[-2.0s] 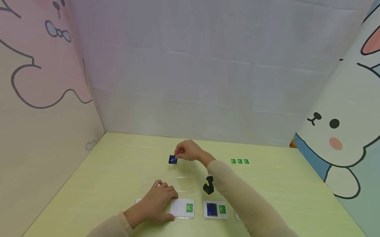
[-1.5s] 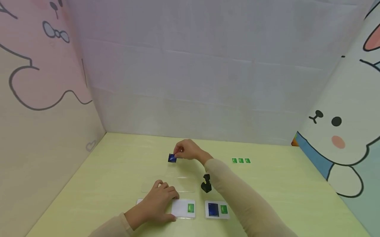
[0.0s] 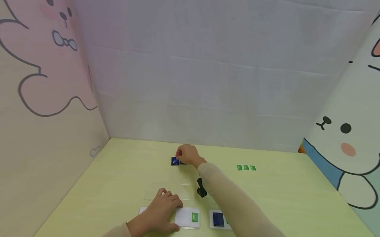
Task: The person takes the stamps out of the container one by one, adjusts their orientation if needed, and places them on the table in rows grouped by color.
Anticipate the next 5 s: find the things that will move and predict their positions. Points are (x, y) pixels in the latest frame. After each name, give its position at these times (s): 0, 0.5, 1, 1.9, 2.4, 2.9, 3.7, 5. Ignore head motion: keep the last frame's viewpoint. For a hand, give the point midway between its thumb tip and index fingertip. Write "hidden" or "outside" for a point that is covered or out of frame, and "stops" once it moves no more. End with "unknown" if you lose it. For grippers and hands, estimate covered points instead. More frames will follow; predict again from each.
right hand: (176, 158) (177, 157) (176, 157) (176, 158) (176, 158) (176, 158) (180, 164) (182, 173)

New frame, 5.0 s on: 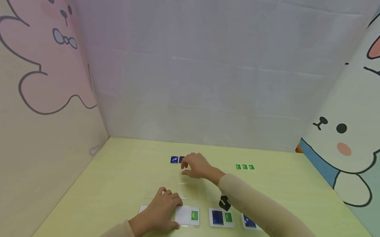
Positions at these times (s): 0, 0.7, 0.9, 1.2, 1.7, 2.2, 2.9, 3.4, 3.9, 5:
right hand: (181, 172) (185, 182) (186, 184) (188, 188) (193, 201) (194, 207) (192, 214) (192, 213) (192, 212) (194, 206)

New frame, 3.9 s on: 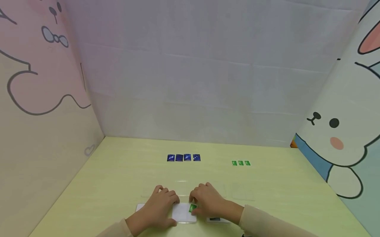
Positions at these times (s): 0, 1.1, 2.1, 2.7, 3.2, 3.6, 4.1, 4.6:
small green stamp: (193, 208) (191, 209) (190, 208) (191, 206) (192, 204) (193, 204) (192, 202) (193, 200)
right hand: (190, 209) (192, 204) (191, 204) (191, 203) (193, 202) (194, 201) (192, 200) (192, 198)

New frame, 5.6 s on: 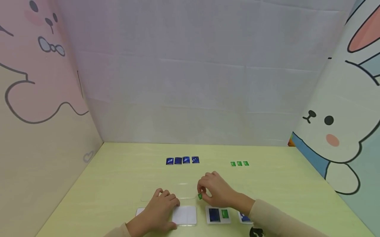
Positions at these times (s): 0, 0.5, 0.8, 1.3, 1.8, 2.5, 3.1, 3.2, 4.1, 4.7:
small green stamp: (200, 196) (204, 193) (208, 188) (214, 184) (220, 176) (224, 171) (224, 169) (224, 169) (226, 163) (226, 163)
right hand: (199, 194) (204, 190) (208, 186) (213, 181) (220, 173) (224, 169) (224, 167) (224, 166) (227, 161) (227, 160)

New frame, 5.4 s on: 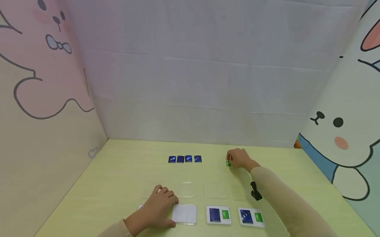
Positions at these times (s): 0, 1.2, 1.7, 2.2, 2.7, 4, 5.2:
left hand: (176, 215) (177, 213) (185, 213) (194, 213) (201, 212) (209, 213) (213, 212)
right hand: (228, 161) (228, 162) (228, 168) (229, 176) (228, 183) (227, 211) (224, 215)

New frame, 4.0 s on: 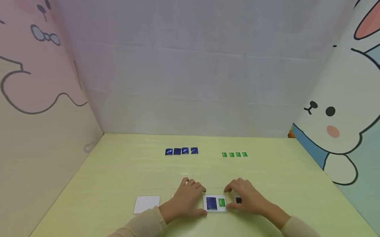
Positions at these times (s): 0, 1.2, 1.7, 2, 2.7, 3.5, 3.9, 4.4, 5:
dark blue stamp: (212, 203) (212, 203) (211, 203) (211, 202) (209, 200) (208, 199) (207, 197) (207, 197) (205, 202)
left hand: (206, 203) (210, 202) (212, 202) (212, 202) (210, 201) (208, 199) (206, 197) (205, 196) (203, 193)

